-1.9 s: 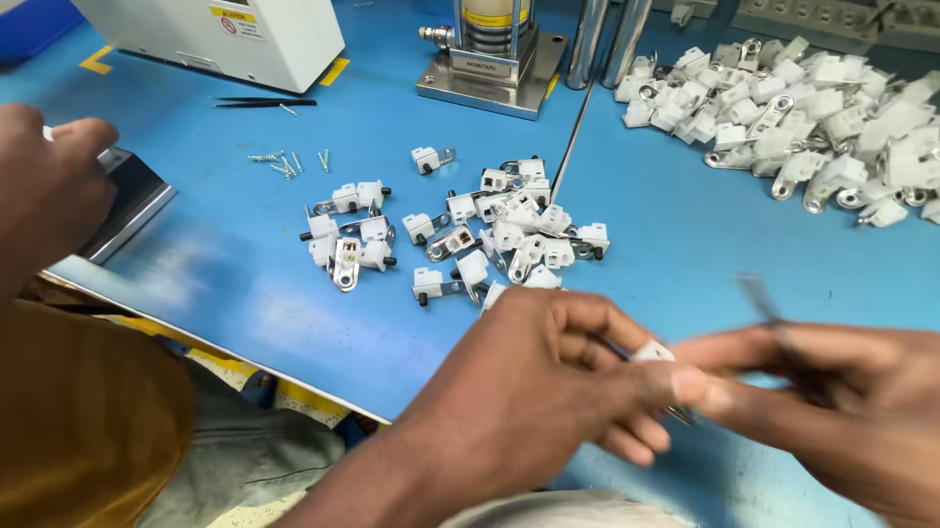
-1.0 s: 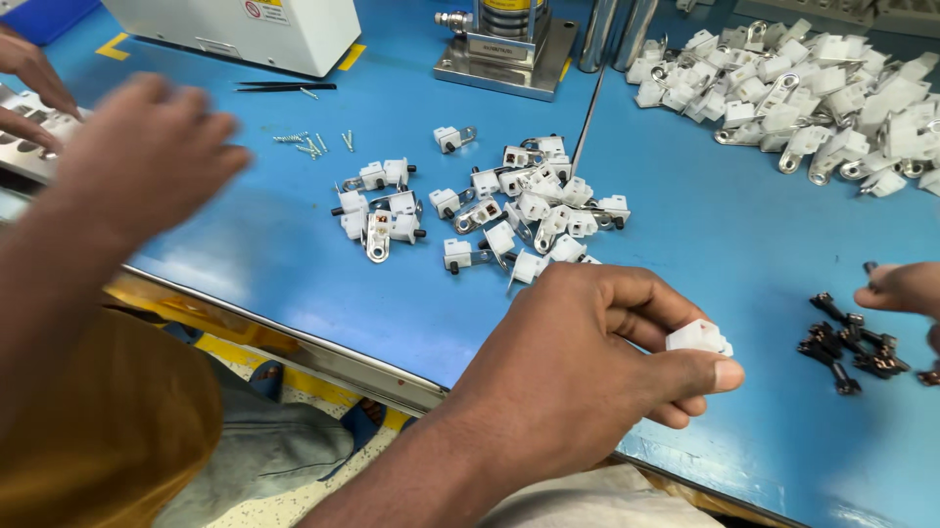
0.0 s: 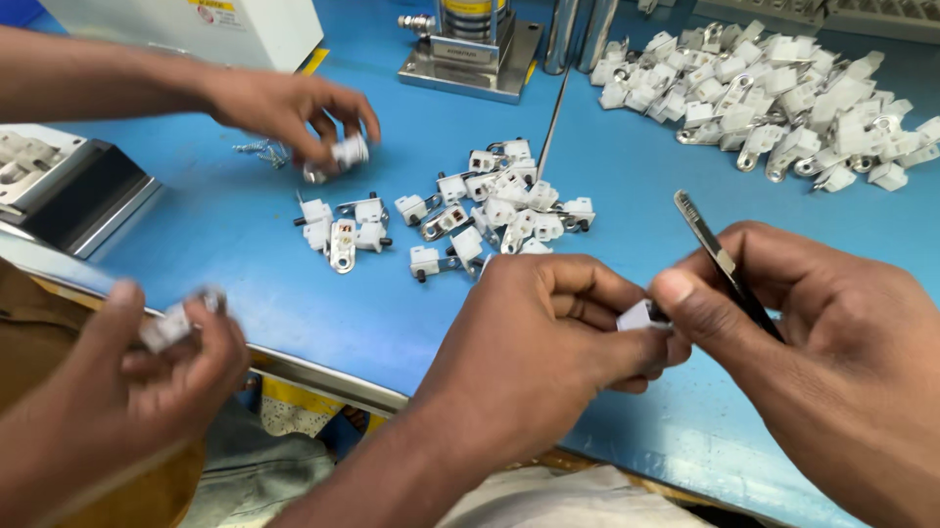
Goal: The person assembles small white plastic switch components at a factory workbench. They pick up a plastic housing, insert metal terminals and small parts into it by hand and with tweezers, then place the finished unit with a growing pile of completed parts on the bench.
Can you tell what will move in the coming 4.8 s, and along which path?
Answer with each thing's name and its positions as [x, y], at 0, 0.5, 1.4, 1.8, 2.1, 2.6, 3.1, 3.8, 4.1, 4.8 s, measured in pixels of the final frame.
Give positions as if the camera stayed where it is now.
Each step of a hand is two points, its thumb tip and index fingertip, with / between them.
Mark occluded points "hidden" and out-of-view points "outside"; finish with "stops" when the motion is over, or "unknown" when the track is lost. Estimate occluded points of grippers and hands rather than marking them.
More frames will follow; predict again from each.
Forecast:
black metal tweezers: [730, 274] [716, 242] [794, 164] [760, 111] [711, 113] [836, 174] [806, 191] [891, 230] [883, 228] [850, 221]
white switch housing with metal tab: [639, 318] [613, 296] [686, 240] [670, 195] [658, 211] [581, 276] [567, 266] [567, 266] hidden hidden
white switch housing with metal tab: hidden hidden hidden hidden hidden hidden [736, 193] [788, 393] [714, 281] [722, 277]
black plunger with copper contact: [658, 312] [670, 286] [696, 226] [670, 169] hidden hidden hidden hidden hidden hidden
left hand: [682, 336]/[662, 324] [623, 315]/[614, 305] [733, 261]/[696, 249] [696, 195]/[670, 201] [684, 198]/[655, 183] [610, 279]/[583, 276] [608, 273]/[572, 217] [845, 432]/[766, 420] [736, 327]/[706, 306] [756, 317]/[724, 301]
right hand: [658, 268]/[669, 289] [645, 266]/[669, 284] [879, 30]/[734, 99] [830, 46]/[736, 58] [778, 15]/[691, 57] [801, 144]/[799, 147] [742, 222]/[745, 220] [776, 270]/[786, 271] [773, 281]/[778, 267] [882, 147]/[790, 142]

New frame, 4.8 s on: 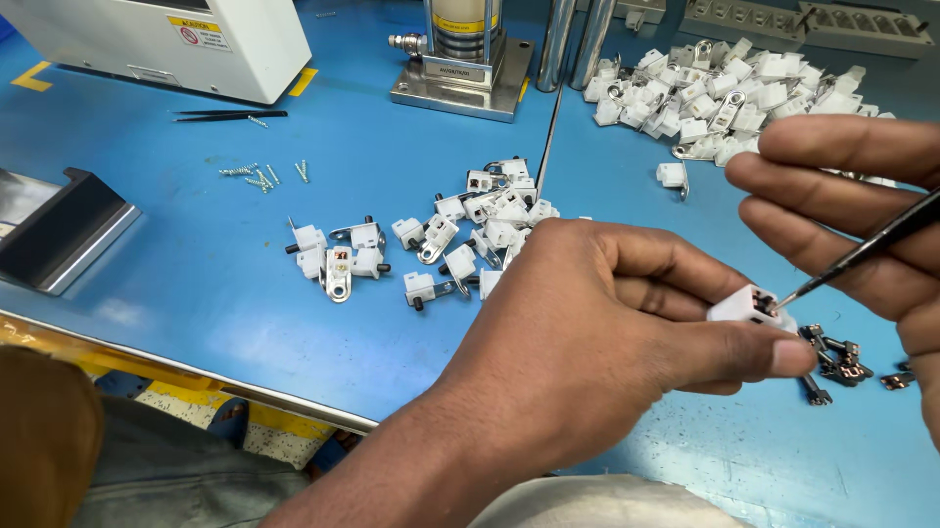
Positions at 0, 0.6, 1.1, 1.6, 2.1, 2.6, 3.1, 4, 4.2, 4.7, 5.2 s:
black metal tweezers: [869, 246] [872, 245] [890, 237] [858, 251] [852, 243] [777, 220] [724, 177] [901, 293] outside [932, 303] [906, 257]
white switch housing with metal tab: [749, 311] [773, 271] [778, 269] [760, 293] [756, 263] [688, 279] [554, 212] hidden hidden hidden hidden
white switch housing with metal tab: [671, 176] [671, 176] [671, 176] [671, 176] [671, 176] [671, 176] [676, 197] [754, 339] [746, 283] [721, 267] [828, 321]
black plunger with copper contact: [765, 304] [793, 261] [780, 275] [770, 287] [765, 259] hidden hidden hidden hidden hidden hidden
black plunger with copper contact: hidden hidden hidden hidden hidden hidden hidden [787, 335] [755, 274] [726, 261] hidden
left hand: [792, 356]/[746, 332] [840, 304]/[798, 279] [779, 260]/[759, 285] [792, 343]/[737, 333] [794, 294]/[751, 299] [721, 297]/[703, 297] [624, 211]/[596, 206] [810, 373]/[736, 356] [786, 318]/[714, 311] [753, 292]/[704, 290] [884, 369]/[800, 356]
right hand: [907, 174]/[800, 164] [882, 133]/[800, 145] [896, 200]/[882, 121] [935, 95]/[746, 178] [911, 167]/[803, 194] [821, 157]/[788, 171] [665, 217]/[670, 203] [790, 317]/[786, 305] [815, 253]/[819, 270] [912, 213]/[886, 230] outside/[846, 156]

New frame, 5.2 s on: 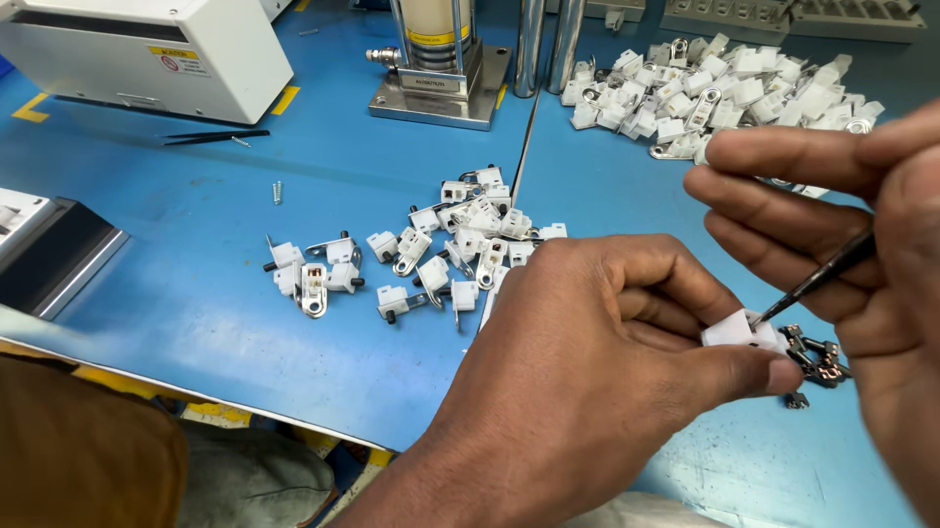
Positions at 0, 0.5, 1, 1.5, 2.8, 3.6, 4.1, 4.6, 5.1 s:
black metal tweezers: [837, 264] [890, 330] [768, 280] [763, 280] [820, 199] [628, 85] [872, 344] [891, 321] outside
white switch housing with metal tab: [742, 334] [518, 329] [479, 362] stops
white switch housing with metal tab: hidden hidden hidden [575, 124] [716, 278] [496, 231] hidden hidden hidden
white switch housing with metal tab: hidden hidden hidden hidden hidden [627, 109] [649, 289] [728, 365] [673, 308]
left hand: [791, 384]/[726, 369] [531, 351]/[510, 335] [640, 119]/[630, 79] [571, 130]/[569, 108] [753, 319]/[716, 292] [500, 192]/[479, 160] [691, 280]/[679, 322] [787, 388]/[737, 393] [681, 358]/[661, 339]
right hand: [904, 136]/[781, 163] [811, 339]/[820, 323] [713, 316]/[736, 320] [704, 307]/[720, 304] [877, 40]/[732, 118] [612, 131]/[629, 93] [766, 370]/[773, 352] [841, 355]/[845, 340] [855, 270]/[853, 296]

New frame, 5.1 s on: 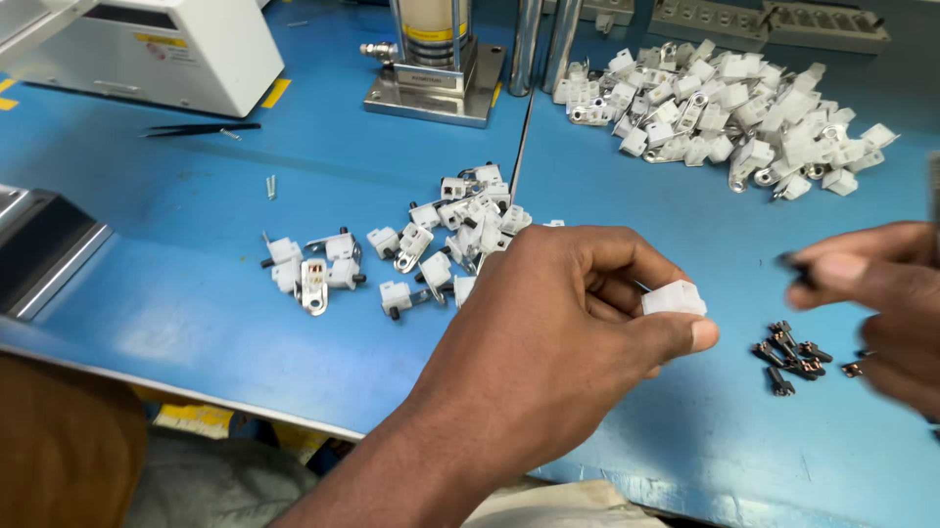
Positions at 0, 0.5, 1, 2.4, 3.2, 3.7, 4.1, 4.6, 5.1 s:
black metal tweezers: [934, 220] [725, 267] [879, 207] [626, 82] [902, 318] [896, 283] [887, 228] [884, 263] [801, 251]
white switch housing with metal tab: [673, 301] [601, 291] [718, 281] hidden hidden hidden hidden hidden hidden
white switch housing with metal tab: hidden hidden hidden [602, 103] [741, 410] [718, 357] [664, 249] [661, 272] [718, 286]
black plunger with copper contact: [796, 268] [770, 270] [726, 273] hidden hidden hidden hidden hidden hidden
black plunger with copper contact: hidden hidden hidden hidden hidden [839, 287] [738, 223] [685, 267] [750, 282]
left hand: [682, 347]/[660, 330] [626, 322]/[609, 310] [757, 306]/[718, 298] [519, 161]/[491, 153] [790, 444]/[751, 432] [764, 401]/[715, 375] [695, 271]/[662, 263] [707, 301]/[668, 271] [755, 322]/[712, 284]
right hand: [824, 267]/[820, 291] [668, 268]/[683, 286] outside/[907, 90] [605, 121]/[611, 100] [815, 346]/[820, 333] [817, 286]/[816, 295] [724, 236]/[737, 233] [865, 115]/[808, 115] [872, 48]/[676, 114]

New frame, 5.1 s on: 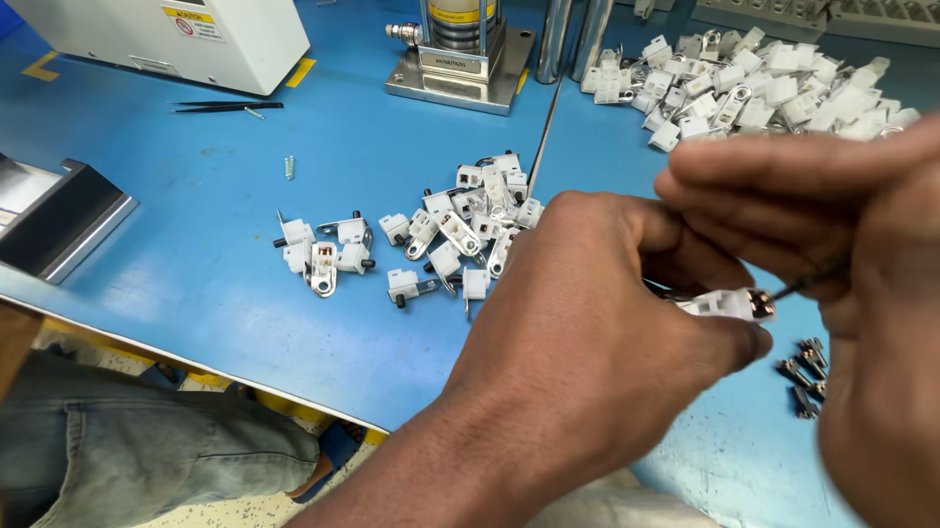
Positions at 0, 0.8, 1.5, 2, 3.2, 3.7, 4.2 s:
black metal tweezers: [811, 279] [777, 176] [737, 185] hidden outside [866, 278] [856, 269]
white switch housing with metal tab: [726, 305] [688, 196] [632, 268] [483, 182] hidden hidden hidden
white switch housing with metal tab: hidden hidden hidden [611, 89] [760, 404] [651, 362] [745, 347]
black plunger with copper contact: [761, 304] [708, 195] hidden hidden hidden hidden hidden
black plunger with copper contact: hidden hidden hidden hidden [857, 411] [826, 389] [763, 343]
left hand: [761, 348]/[721, 301] [711, 219]/[683, 218] [680, 284]/[651, 291] [516, 187]/[490, 171] [810, 463]/[745, 413] [692, 419]/[661, 382] [791, 395]/[748, 365]
right hand: [904, 54]/[690, 117] [811, 92]/[748, 118] [785, 71]/[754, 68] [599, 104]/[624, 77] [846, 428]/[854, 423] [730, 339]/[752, 329] [813, 317]/[819, 304]

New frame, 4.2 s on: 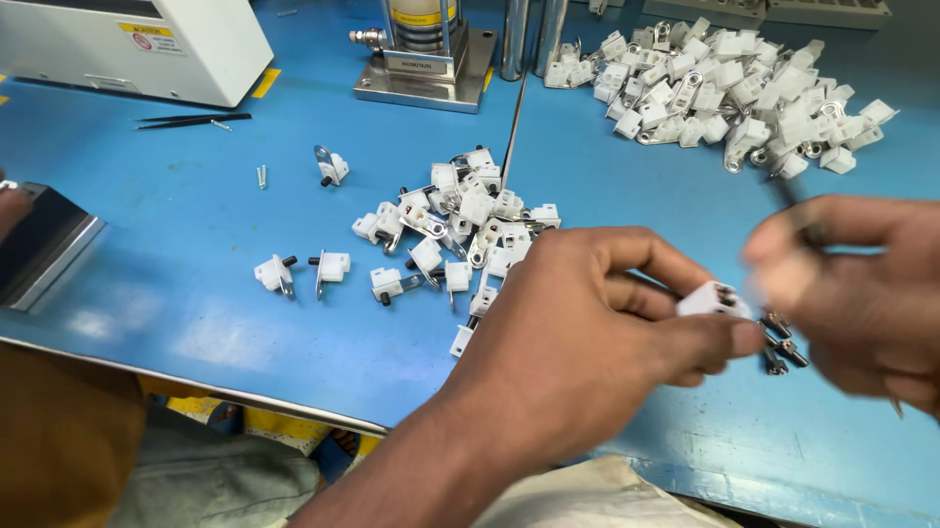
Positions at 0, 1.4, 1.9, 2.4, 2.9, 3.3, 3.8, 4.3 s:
black metal tweezers: [808, 232] [741, 204] [690, 129] [721, 150] [572, 42] [648, 125] [804, 276] [838, 139]
white switch housing with metal tab: [712, 304] [683, 242] [633, 161] [646, 218] hidden hidden hidden hidden
white switch housing with metal tab: hidden hidden hidden hidden [573, 72] [583, 164] [663, 336] [645, 223]
left hand: [754, 340]/[717, 321] [710, 273]/[678, 275] [668, 162]/[641, 162] [685, 228]/[662, 243] [497, 205]/[470, 175] [606, 140]/[569, 120] [710, 372]/[676, 378] [697, 233]/[698, 204]
right hand: [774, 279]/[779, 267] [757, 105]/[699, 139] [710, 56]/[658, 90] [745, 104]/[724, 111] [570, 87]/[586, 47] [619, 190]/[642, 165] [760, 318]/[803, 325] [731, 194]/[713, 229]

